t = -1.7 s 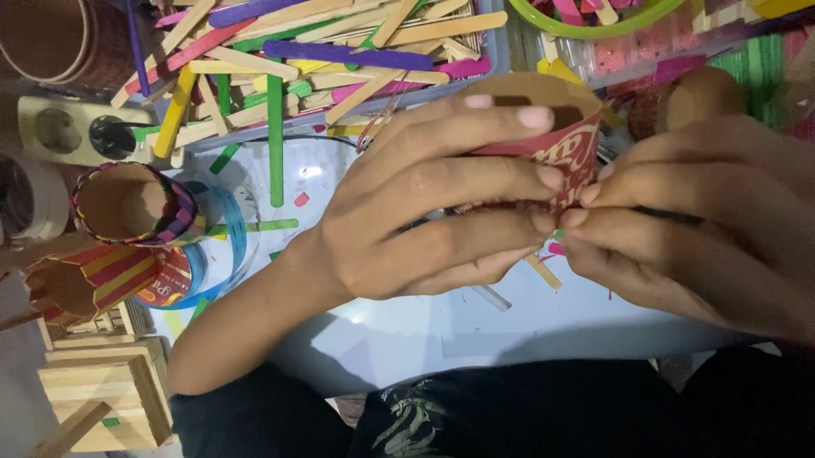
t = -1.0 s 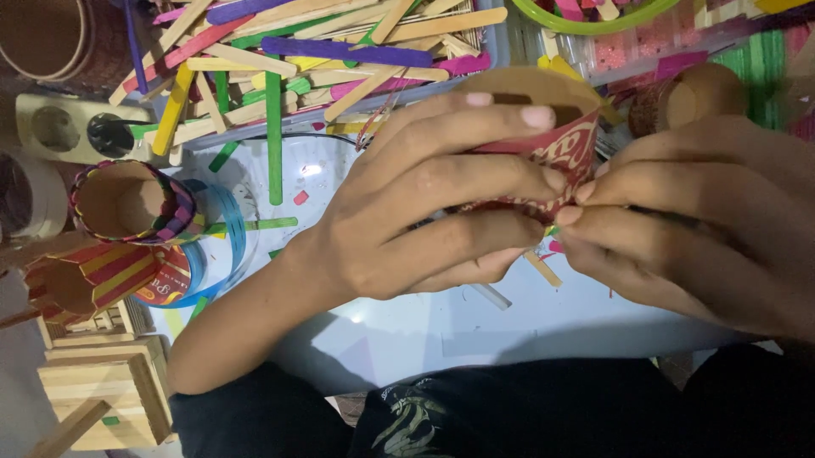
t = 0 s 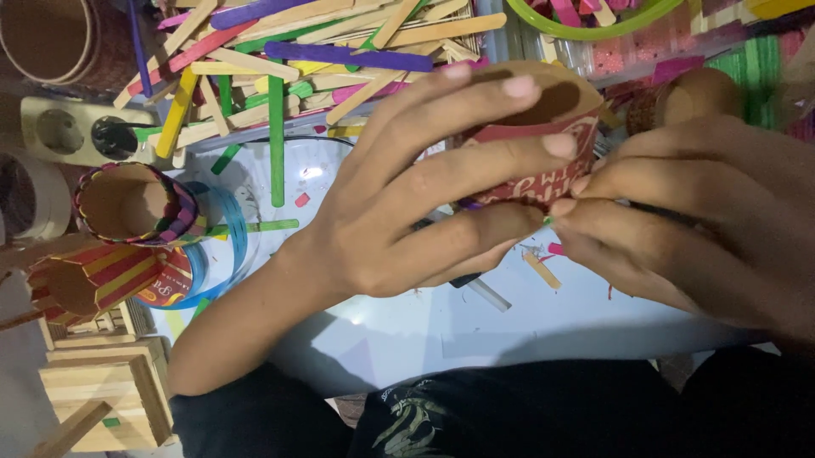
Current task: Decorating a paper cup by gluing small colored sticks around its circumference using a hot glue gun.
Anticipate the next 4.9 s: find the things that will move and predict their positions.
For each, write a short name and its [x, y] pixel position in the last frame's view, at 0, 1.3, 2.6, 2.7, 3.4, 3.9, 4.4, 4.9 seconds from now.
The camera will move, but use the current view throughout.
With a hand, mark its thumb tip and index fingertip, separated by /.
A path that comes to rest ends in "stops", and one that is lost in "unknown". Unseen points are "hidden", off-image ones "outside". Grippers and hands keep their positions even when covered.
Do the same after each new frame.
red printed paper cup with colored trim: [535, 134] [529, 136] [520, 112] [520, 115] [513, 117] [514, 111] [523, 104] outside
left hand: [533, 218]/[535, 210] [503, 237]/[530, 184] [512, 189]/[525, 183] [514, 194]/[526, 193] [514, 185]/[516, 191] [493, 190]/[516, 173] [485, 187]/[481, 125] [355, 3]/outside
right hand: [564, 236]/[561, 204] [550, 217]/[569, 196] [552, 188]/[564, 172] [555, 188]/[568, 172] [598, 182]/[626, 188] [632, 192]/[688, 148] [572, 171]/[607, 123] [539, 162]/[548, 148]

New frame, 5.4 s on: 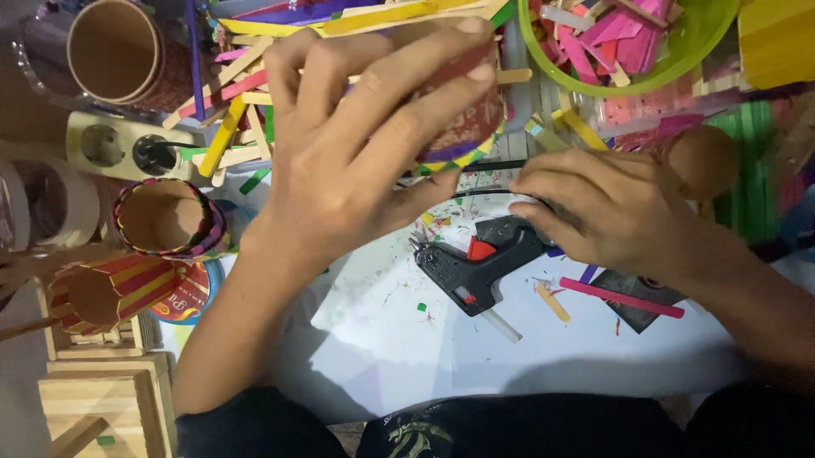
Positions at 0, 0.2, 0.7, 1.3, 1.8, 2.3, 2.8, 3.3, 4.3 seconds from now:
red printed paper cup with colored trim: [452, 99] [492, 150] [534, 159] [413, 67] [377, 48] [373, 66] stops
thin purple craft stick: [573, 241] [573, 241] [573, 241] [573, 241] [573, 241] [573, 241] [573, 241] [571, 235] [565, 217]
black hot glue gun: [474, 270] [474, 270] [474, 270] [474, 270] [474, 270] [474, 270] [474, 270] [474, 270] [472, 293]
left hand: [467, 149]/[479, 73] [514, 174]/[529, 130] [557, 198]/[512, 208] [488, 74]/[461, 99] [419, 59]/[404, 64] [402, 208]/[418, 205] [384, 197]/[417, 180] [408, 178]/[422, 190] [492, 241]/[495, 233]
right hand: [515, 207]/[522, 184] [525, 216]/[558, 179] [555, 217]/[569, 209] [572, 179]/[571, 171] [640, 184]/[633, 142] [649, 203]/[627, 165] [583, 215]/[598, 204] [540, 269]/[557, 242] [555, 228]/[550, 179]

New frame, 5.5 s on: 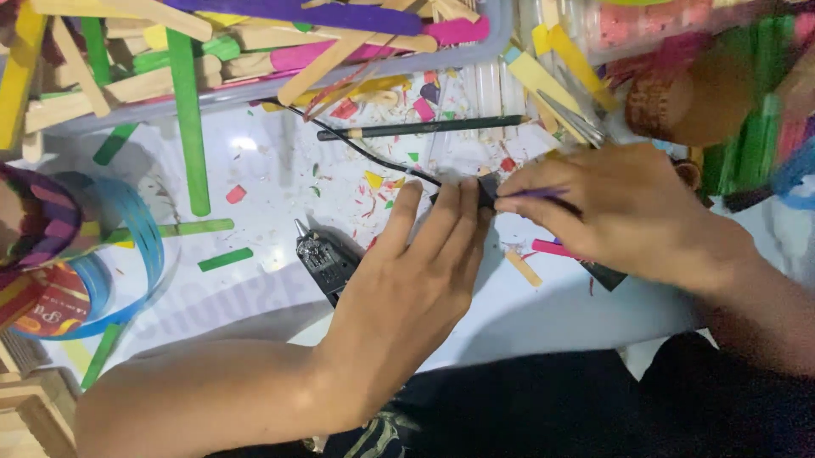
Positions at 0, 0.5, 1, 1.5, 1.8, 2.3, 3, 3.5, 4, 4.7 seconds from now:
thin purple craft stick: [545, 196] [513, 233] [528, 233] [532, 236] [614, 183] [607, 183] [531, 255] [462, 223] [482, 214] [486, 183]
clear plastic ruler: hidden hidden hidden hidden hidden hidden hidden [494, 163] [539, 180] [498, 205]
left hand: [462, 258]/[485, 197] [464, 257]/[490, 199] [459, 252]/[487, 200] [464, 248]/[489, 196] [461, 245]/[487, 203] [554, 241]/[508, 233] [497, 262]/[494, 271] [466, 204]/[485, 158] [476, 187]/[449, 141] [471, 177]/[493, 114]
right hand: [505, 208]/[502, 191] [524, 215]/[499, 197] [528, 217]/[504, 195] [520, 216]/[500, 198] [541, 208]/[541, 192] [541, 241]/[538, 245] [536, 244]/[529, 220] [525, 188]/[515, 168] [623, 264]/[625, 219] [511, 235]/[528, 173]

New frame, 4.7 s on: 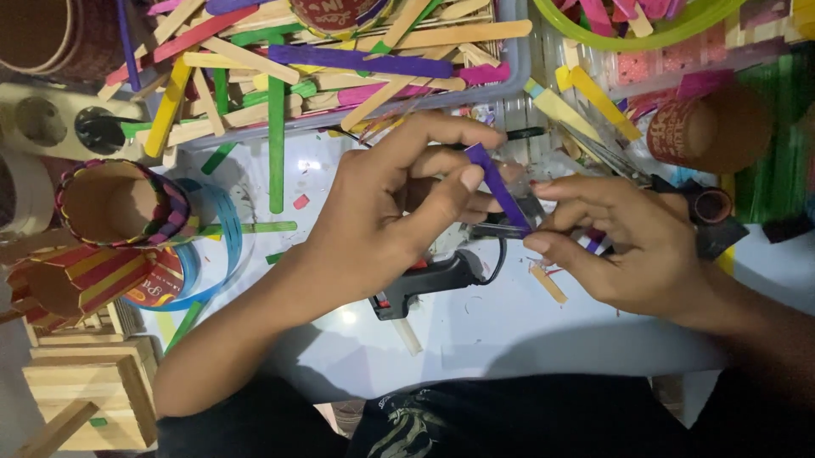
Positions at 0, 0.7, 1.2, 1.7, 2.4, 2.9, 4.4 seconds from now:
thin purple craft stick: [498, 191] [549, 203] [583, 219] [575, 239] [614, 246] [634, 238] [516, 229]
black hot glue gun: [418, 281] [418, 281] [418, 281] [418, 281] [418, 281] [376, 271] [331, 215]
clear plastic ruler: [509, 210] [536, 235] [575, 250] [559, 268] [591, 255] [594, 254] [527, 249]
left hand: [475, 178]/[497, 134] [504, 214]/[528, 168] [523, 238]/[545, 180] [531, 259]/[545, 217] [498, 268]/[499, 197] [429, 273]/[440, 264] [498, 236]/[505, 195]
right hand: [529, 243]/[542, 188] [567, 221]/[571, 188] [596, 239]/[597, 208] [589, 254]/[591, 230] [666, 275]/[627, 246] [648, 267]/[641, 227] [533, 241]/[524, 218]

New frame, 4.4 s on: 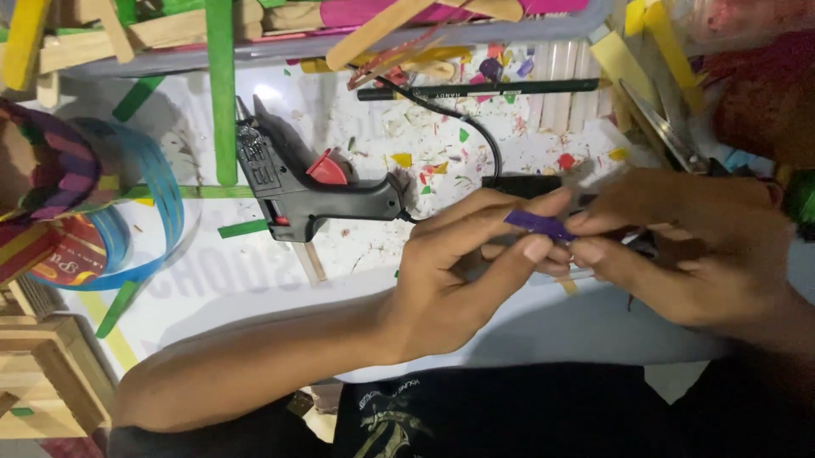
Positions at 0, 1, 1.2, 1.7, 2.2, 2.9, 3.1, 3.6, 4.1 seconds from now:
thin purple craft stick: [560, 232] [571, 235] [572, 235] [572, 233] [569, 230] [569, 230] [566, 231] [569, 230] [591, 249]
clear plastic ruler: [573, 261] [576, 269] [575, 270] [572, 266] [573, 264] [573, 263] [572, 264] [572, 263] [598, 270]
left hand: [543, 245]/[557, 188] [534, 250]/[546, 194] [534, 250]/[544, 192] [533, 247]/[544, 189] [534, 244]/[542, 185] [534, 242]/[545, 188] [532, 241]/[544, 190] [531, 243]/[545, 192] [538, 251]/[555, 218]
right hand: [576, 245]/[568, 215] [578, 260]/[568, 224] [579, 254]/[565, 221] [585, 246]/[571, 222] [583, 240]/[568, 226] [584, 246]/[569, 222] [584, 246]/[565, 221] [581, 254]/[570, 221] [657, 182]/[624, 131]

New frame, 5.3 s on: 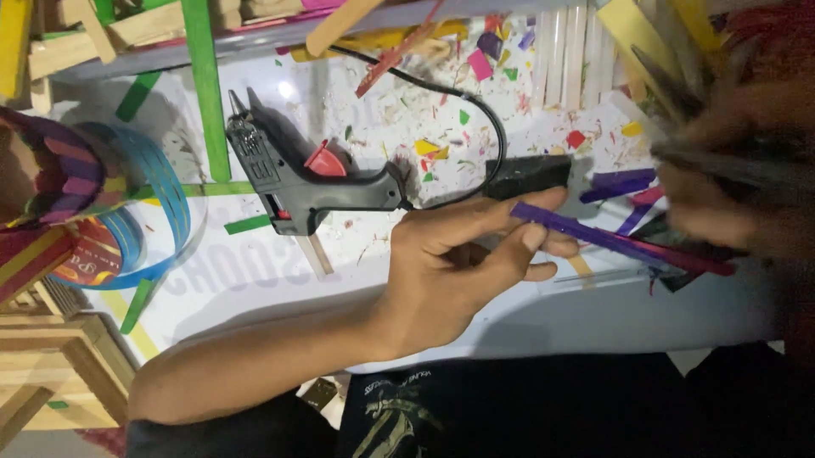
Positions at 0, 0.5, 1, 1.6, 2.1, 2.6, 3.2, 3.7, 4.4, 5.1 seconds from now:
thin purple craft stick: [591, 234] [599, 238] [552, 212] [537, 210] [536, 212] [535, 216] [535, 211] stops
clear plastic ruler: [596, 261] [602, 262] [583, 253] [579, 263] [574, 269] stops
dark green pencil: [739, 165] [803, 127] [746, 262] [735, 268] [738, 269] [732, 269] [731, 266] [740, 269] [726, 271] [728, 275]
left hand: [540, 245]/[558, 197] [540, 239]/[565, 234] [536, 228]/[559, 204] [543, 234]/[564, 217] [543, 238]/[565, 227] [545, 241]/[566, 230] [540, 236]/[565, 223] [545, 238]/[567, 230] [545, 236]/[568, 231] [540, 234]/[565, 213]
right hand: [673, 194]/[685, 171] [735, 150]/[741, 102] [602, 234]/[598, 227] [565, 252]/[582, 265] [559, 242]/[579, 252] [560, 248]/[576, 263] [568, 241]/[564, 233] [565, 240]/[561, 216] [557, 237]/[566, 239] [564, 235]/[567, 213]

